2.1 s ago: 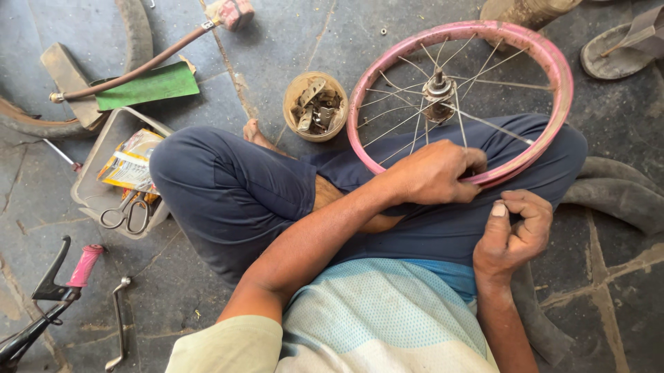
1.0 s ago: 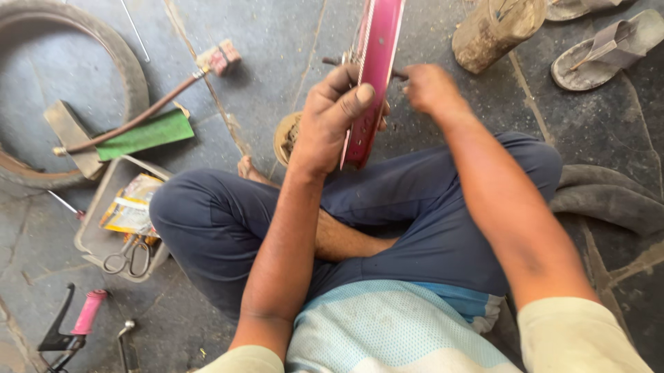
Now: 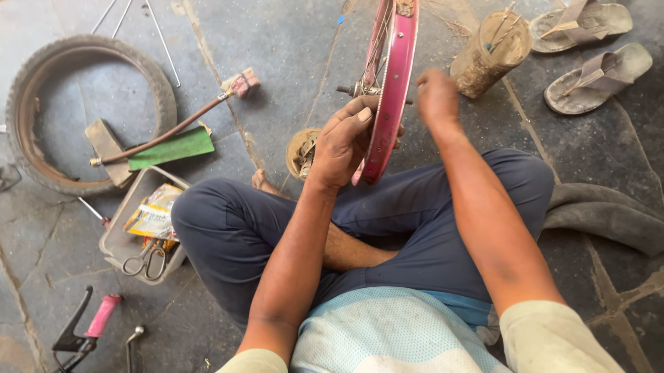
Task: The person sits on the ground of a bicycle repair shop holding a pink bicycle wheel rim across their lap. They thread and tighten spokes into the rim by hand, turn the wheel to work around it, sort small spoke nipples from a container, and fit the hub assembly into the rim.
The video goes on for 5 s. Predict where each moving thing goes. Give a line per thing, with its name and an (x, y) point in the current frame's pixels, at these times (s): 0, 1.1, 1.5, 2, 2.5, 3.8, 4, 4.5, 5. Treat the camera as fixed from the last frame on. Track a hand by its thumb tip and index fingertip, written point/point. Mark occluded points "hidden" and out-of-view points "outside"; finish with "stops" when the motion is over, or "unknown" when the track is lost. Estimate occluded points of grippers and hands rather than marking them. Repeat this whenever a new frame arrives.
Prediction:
pink spoked bicycle wheel rim: (384, 91) (383, 102) (382, 99) (384, 100) (383, 102) (387, 103) (387, 102) (382, 109) (382, 110)
left hand: (362, 112)/(386, 102) (399, 130)/(408, 125) (408, 142)/(415, 138) (410, 143)/(416, 141) (411, 143)/(417, 143) (417, 149)/(422, 149) (414, 149)/(420, 145) (409, 146)/(418, 138) (409, 147)/(419, 138)
right hand: (423, 84)/(418, 82) (410, 144)/(415, 144) (413, 148)/(419, 143) (422, 149)/(422, 143) (421, 150)/(422, 143) (427, 156)/(427, 149) (426, 156)/(428, 147) (418, 157)/(421, 148) (416, 158)/(420, 148)

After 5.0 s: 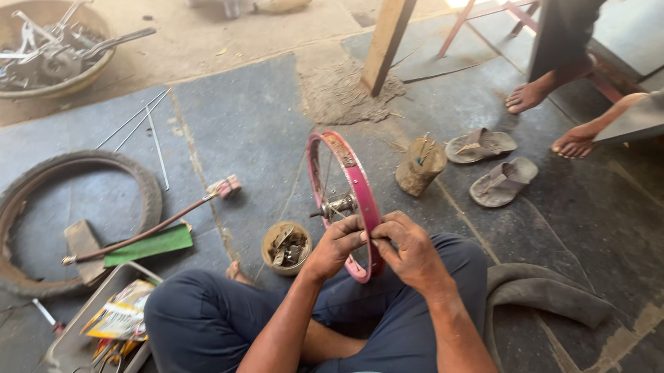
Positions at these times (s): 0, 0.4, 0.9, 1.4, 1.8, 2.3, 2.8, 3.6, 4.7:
right hand: (373, 242)/(375, 234) (382, 241)/(384, 234) stops

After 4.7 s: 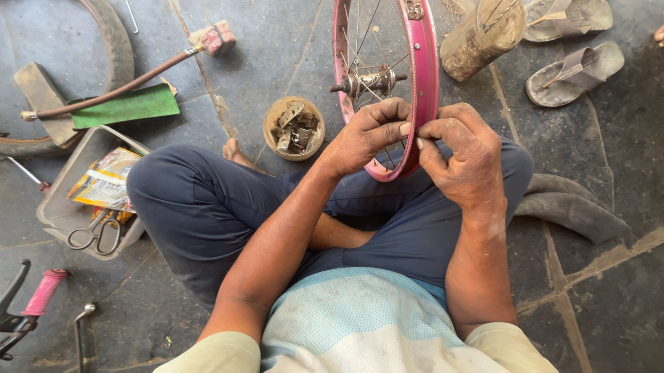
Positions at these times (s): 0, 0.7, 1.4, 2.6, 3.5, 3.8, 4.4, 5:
pink spoked bicycle wheel rim: (382, 81) (396, 73) (379, 81) stops
single metal spoke nipple: hidden (458, 138) (416, 147) (411, 139) (416, 139) stops
left hand: (410, 129)/(416, 127) (431, 130)/(435, 129) (399, 131)/(401, 127) (399, 131)/(402, 126) (404, 132)/(409, 128) (404, 131)/(408, 128) (405, 133)/(412, 129) (410, 132)/(417, 129)
right hand: (419, 138)/(424, 130) (461, 140)/(467, 134) (423, 151)/(429, 144) (417, 143)/(424, 140) (420, 140)/(429, 136) (418, 141)/(428, 140) (419, 140)/(427, 138) (420, 136)/(429, 134)

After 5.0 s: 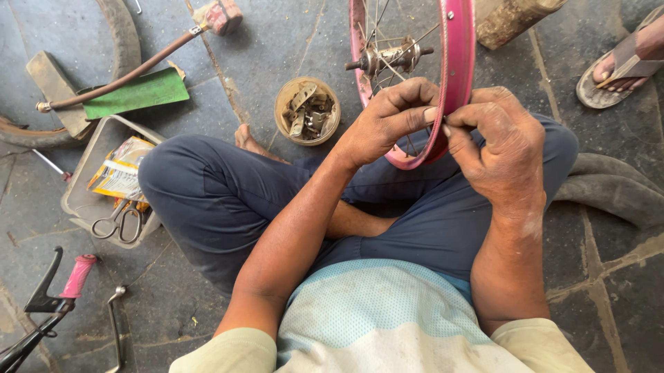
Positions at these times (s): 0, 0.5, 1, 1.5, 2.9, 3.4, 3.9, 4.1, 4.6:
pink spoked bicycle wheel rim: (405, 57) (410, 55) (409, 56) (408, 53) (414, 43) (412, 33) (419, 36) (402, 59) (388, 55)
left hand: (434, 113)/(442, 110) (440, 112)/(452, 107) (441, 111)/(454, 105) (440, 112)/(454, 104) (443, 93)/(450, 91) (449, 76)/(456, 76) (444, 94)/(450, 89) (422, 111)/(430, 101) (399, 90)/(414, 76)
right hand: (446, 118)/(456, 117) (457, 119)/(465, 120) (451, 123)/(460, 119) (447, 121)/(457, 115) (458, 90)/(459, 82) unknown

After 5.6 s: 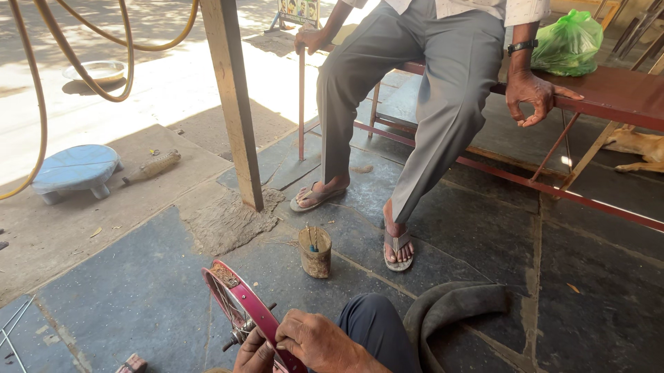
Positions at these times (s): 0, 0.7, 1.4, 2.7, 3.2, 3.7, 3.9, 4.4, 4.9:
pink spoked bicycle wheel rim: (251, 323) (251, 326) (252, 319) (216, 306) (216, 308) (215, 310) (194, 309) stops
plastic jar of small metal parts: outside outside outside outside outside outside outside outside (241, 339)
left hand: (273, 334)/(278, 317) (270, 342)/(277, 320) (278, 338)/(280, 332) (255, 297)/(245, 293) unknown
right hand: (278, 346)/(281, 339) (269, 343)/(276, 339) (327, 290)/(321, 295) (307, 302)/(305, 301) outside outside outside outside (249, 369)/(256, 298)

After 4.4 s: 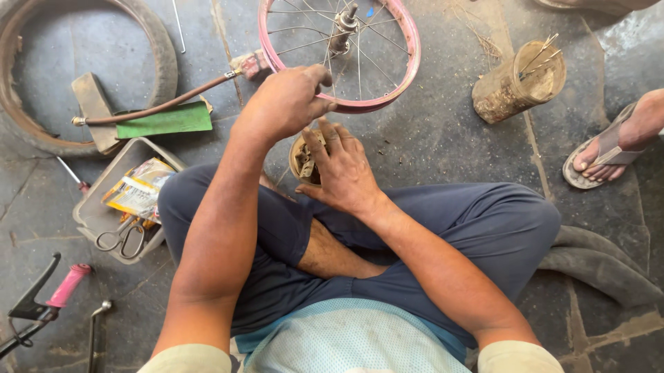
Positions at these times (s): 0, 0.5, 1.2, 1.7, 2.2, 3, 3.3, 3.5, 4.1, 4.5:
plastic jar of small metal parts: (307, 161) (386, 141) (395, 108) (400, 125) (409, 120) (404, 130) (406, 130) (406, 128) (393, 147) (380, 158)
handful of small spoke nipples: hidden hidden hidden hidden (482, 117) (476, 113) (475, 113) (475, 112) (451, 123) (424, 133)
left hand: (331, 105)/(324, 81) (354, 102)/(344, 106) (358, 107)/(365, 48) (382, 156)/(378, 68) (370, 131)/(364, 71) (378, 129)/(367, 97) (377, 129)/(365, 98) (378, 127)/(366, 97) (381, 131)/(367, 120) (389, 149)/(372, 129)
right hand: (302, 192)/(308, 128) (369, 169)/(435, 110) (490, 124)/(451, 93) (457, 108)/(423, 92) (536, 115)/(488, 84) (545, 114)/(485, 83) (547, 115)/(483, 84) (533, 111)/(485, 83) (507, 111)/(451, 100) (479, 110)/(429, 103)

